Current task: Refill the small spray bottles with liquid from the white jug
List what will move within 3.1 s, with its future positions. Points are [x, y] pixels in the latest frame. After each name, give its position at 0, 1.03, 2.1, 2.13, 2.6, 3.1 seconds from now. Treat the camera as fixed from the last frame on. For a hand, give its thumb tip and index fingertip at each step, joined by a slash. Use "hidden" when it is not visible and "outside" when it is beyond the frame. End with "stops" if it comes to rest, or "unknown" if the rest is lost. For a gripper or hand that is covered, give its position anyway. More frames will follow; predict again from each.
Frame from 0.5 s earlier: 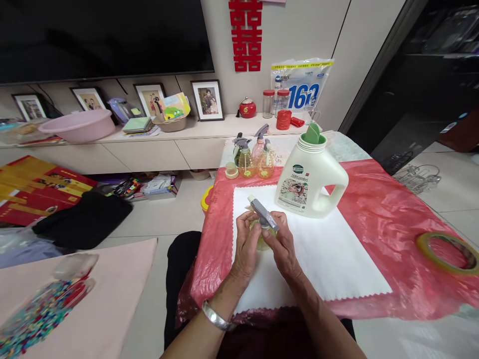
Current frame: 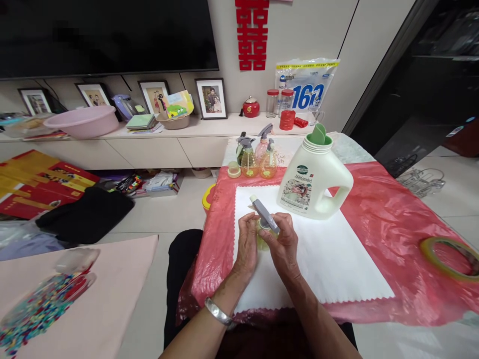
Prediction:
round yellow spray bottle with grey trigger: [263, 233] [283, 232] [368, 269] [371, 267] [393, 212] [384, 174]
left hand: [253, 219]/[256, 217] [257, 230]/[269, 225] [270, 237]/[275, 227] [262, 231]/[269, 222] [255, 204]/[256, 198] [254, 205]/[254, 197]
right hand: [262, 228]/[265, 219] [285, 246]/[297, 208] [357, 272]/[385, 243] [360, 270]/[389, 242] [376, 217]/[395, 210] [371, 175]/[388, 164]

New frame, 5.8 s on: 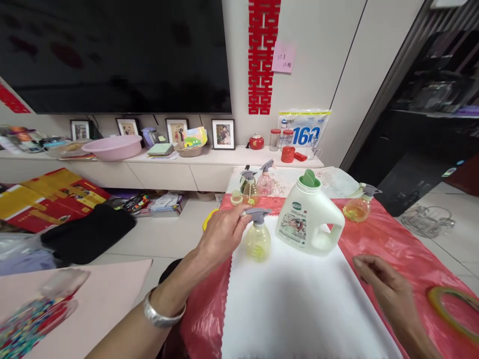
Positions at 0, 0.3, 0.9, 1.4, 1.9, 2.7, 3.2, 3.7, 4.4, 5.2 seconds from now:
ribbed yellow spray bottle: [258, 242] [272, 281] [273, 286] [276, 283] [271, 279] [275, 282] [277, 281] [276, 281] [259, 255] [261, 257]
grey spray head with tube: [256, 214] [274, 254] [276, 263] [278, 261] [276, 267] [287, 268] [319, 255] [380, 230] [288, 272] [289, 271]
left hand: [248, 214]/[253, 210] [263, 253]/[269, 245] [289, 310]/[284, 269] [288, 295]/[288, 265] [287, 300]/[278, 258] [291, 302]/[281, 264] [290, 304]/[275, 255] [288, 302]/[270, 258] [270, 263]/[252, 238] [270, 265]/[252, 239]

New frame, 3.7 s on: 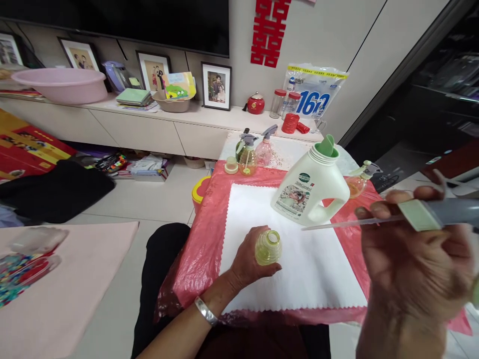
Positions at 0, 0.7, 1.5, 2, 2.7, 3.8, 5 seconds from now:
ribbed yellow spray bottle: [267, 248] [254, 225] stops
grey spray head with tube: [442, 213] [280, 241] stops
white jug with green spout: [311, 188] [311, 188] [311, 190] [319, 191] [368, 246] [338, 243] [336, 242]
left hand: [281, 268]/[266, 229] [266, 234]/[248, 208] [267, 236]/[248, 210] stops
right hand: [405, 218]/[416, 196] [293, 241]/[285, 234] [326, 196]/[330, 196] [337, 199]/[345, 197] [408, 245]/[406, 232] [367, 233]/[359, 223] [375, 228]/[358, 212]

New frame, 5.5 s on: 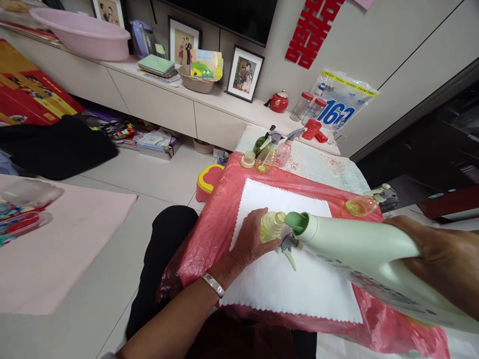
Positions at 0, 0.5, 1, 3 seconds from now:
right hand: [404, 256]/[383, 236] [403, 256]/[380, 234] [406, 258]/[382, 234] [412, 262]/[385, 237]

